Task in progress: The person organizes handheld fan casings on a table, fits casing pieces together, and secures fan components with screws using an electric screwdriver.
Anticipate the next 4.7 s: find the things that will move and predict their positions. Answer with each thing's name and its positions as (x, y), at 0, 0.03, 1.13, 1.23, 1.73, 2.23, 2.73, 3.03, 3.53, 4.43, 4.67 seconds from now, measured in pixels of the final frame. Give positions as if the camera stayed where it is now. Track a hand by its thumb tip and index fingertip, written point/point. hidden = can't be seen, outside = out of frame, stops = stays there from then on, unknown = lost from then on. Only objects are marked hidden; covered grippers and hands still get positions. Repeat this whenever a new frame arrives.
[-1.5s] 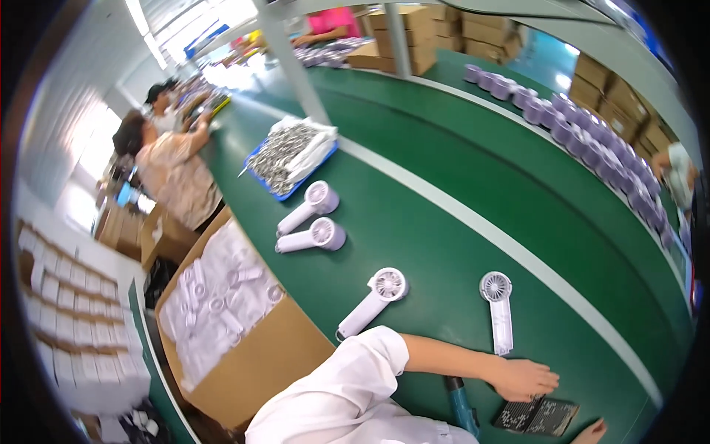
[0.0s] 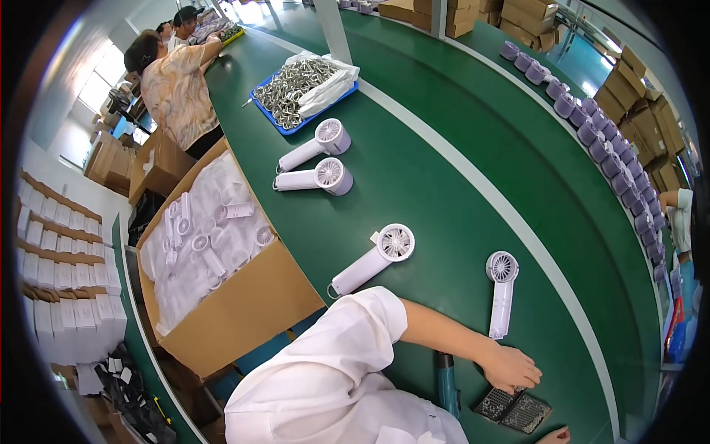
lilac fan casing half with grille: (501, 292) (501, 292) (501, 292) (501, 292) (501, 292) (501, 292) (501, 292) (501, 292) (519, 282) (470, 311) (470, 311)
teal electric screwdriver: (447, 385) (447, 385) (447, 385) (447, 385) (447, 385) (447, 385) (447, 385) (447, 385) (447, 385) (502, 440) outside
left hand: (507, 393)/(530, 385) (507, 393)/(530, 385) (534, 390)/(547, 378) (543, 390)/(551, 377) (586, 398)/(588, 391) unknown
right hand: (567, 424)/(566, 431) (567, 424)/(566, 431) (572, 423)/(573, 426) (575, 423)/(575, 426) (569, 422)/(567, 425) (566, 423)/(564, 426) (565, 422)/(561, 426) (566, 424)/(562, 426) (572, 434)/(572, 435) (488, 443)/(516, 429) outside

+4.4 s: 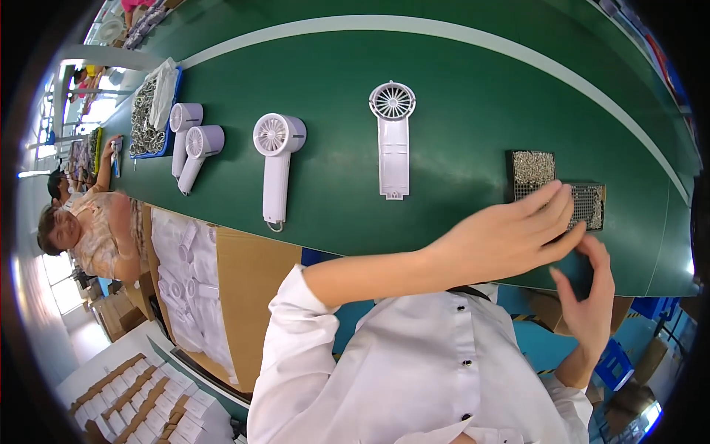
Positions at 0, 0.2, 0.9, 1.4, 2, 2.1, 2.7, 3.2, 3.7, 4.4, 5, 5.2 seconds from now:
lilac fan casing half with grille: (393, 135) (393, 135) (393, 135) (449, 173) (451, 180) (451, 183) (469, 203) hidden hidden hidden (471, 202) (471, 202)
teal electric screwdriver: (572, 260) (604, 250) (647, 218) (604, 245) (593, 247) (596, 245) (553, 196) (540, 187) (539, 187) (515, 180) stops
left hand: (542, 241)/(563, 221) (559, 243)/(567, 219) (405, 134)/(350, 111) (451, 191)/(436, 146) (453, 193)/(448, 148) (454, 197)/(449, 150) (464, 227)/(463, 177) unknown
right hand: (559, 272)/(579, 236) (586, 349)/(597, 325) (678, 285)/(666, 186) (627, 326)/(608, 204) (617, 324)/(593, 207) (622, 324)/(600, 208) (621, 313)/(591, 159) (623, 301)/(578, 150) (621, 303)/(577, 149) (618, 270)/(561, 140) (619, 222)/(564, 150) (619, 218)/(563, 152)

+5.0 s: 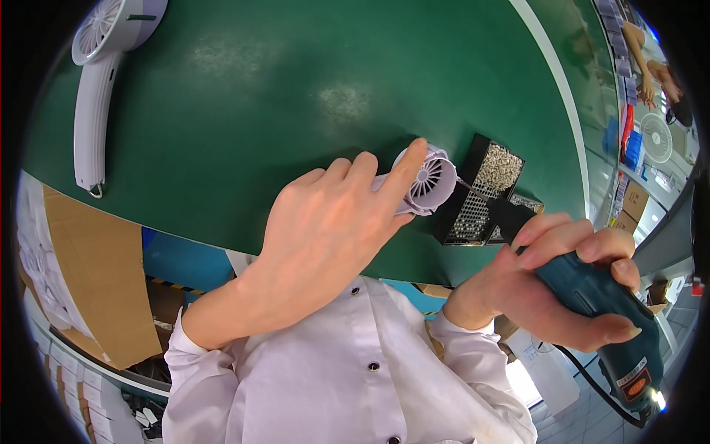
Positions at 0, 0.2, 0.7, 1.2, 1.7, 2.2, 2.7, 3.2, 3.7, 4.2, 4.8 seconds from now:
lilac fan casing half with grille: (410, 189) (411, 190) (410, 189) (410, 188) (411, 187) (399, 203) (383, 210) (397, 200) (412, 194) (411, 193) (388, 198)
teal electric screwdriver: (586, 292) (586, 295) (585, 294) (589, 286) (599, 289) (565, 333) (533, 333) (562, 306) (572, 296) (574, 303) (581, 334)
right hand: (618, 354)/(629, 261) (620, 352)/(628, 264) (616, 352)/(629, 259) (618, 344)/(632, 255) (599, 383)/(642, 246) (560, 398)/(610, 332) (530, 389)/(574, 366) (562, 382)/(609, 305) (585, 399)/(624, 275) (613, 355)/(627, 278) (600, 381)/(628, 328)

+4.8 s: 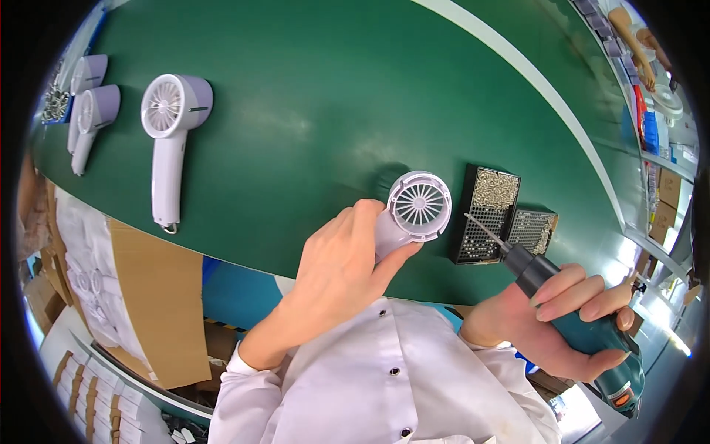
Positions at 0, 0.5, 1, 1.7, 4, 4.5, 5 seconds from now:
lilac fan casing half with grille: (397, 228) (372, 182) (354, 177) (354, 177) (354, 177) (355, 176) (179, 208)
teal electric screwdriver: (579, 324) (582, 327) (572, 319) (575, 294) hidden hidden (650, 259)
left hand: (410, 246)/(382, 212) (385, 196)/(357, 164) (440, 249)/(450, 224) (432, 246)/(467, 221) (484, 231)/(476, 231) (359, 196)/(335, 153) (203, 233)/(158, 254)
right hand: (610, 372)/(627, 309) (607, 365)/(624, 313) (598, 330)/(600, 286) (597, 285)/(587, 260) unknown

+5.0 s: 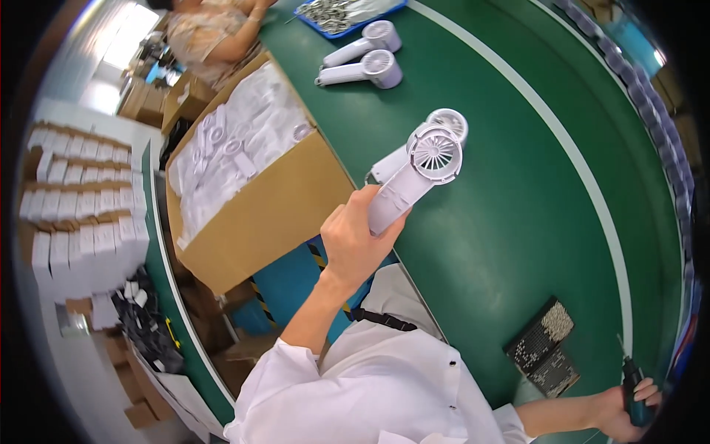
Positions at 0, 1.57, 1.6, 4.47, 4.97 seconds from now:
teal electric screwdriver: (635, 394) (628, 402) (627, 409) hidden hidden
left hand: (401, 208)/(376, 188) (503, 216)/(538, 158) (506, 237)/(544, 176) unknown

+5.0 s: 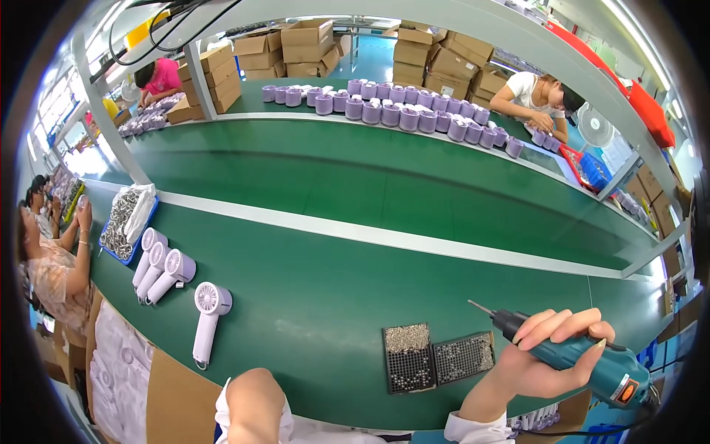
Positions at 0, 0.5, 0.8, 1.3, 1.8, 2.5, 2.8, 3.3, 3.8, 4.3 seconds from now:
teal electric screwdriver: (568, 352) (572, 351) (573, 353) (583, 356) (571, 330) (581, 321) (577, 317) (561, 300) (556, 309) (551, 310)
right hand: (600, 351)/(596, 319) (602, 348)/(596, 319) (609, 352)/(603, 320) (606, 346)/(598, 320) (575, 306)/(574, 296) (583, 296)/(582, 286) (576, 291)/(576, 284) (551, 276)/(556, 272) (546, 284)/(551, 280) (533, 286)/(544, 284)

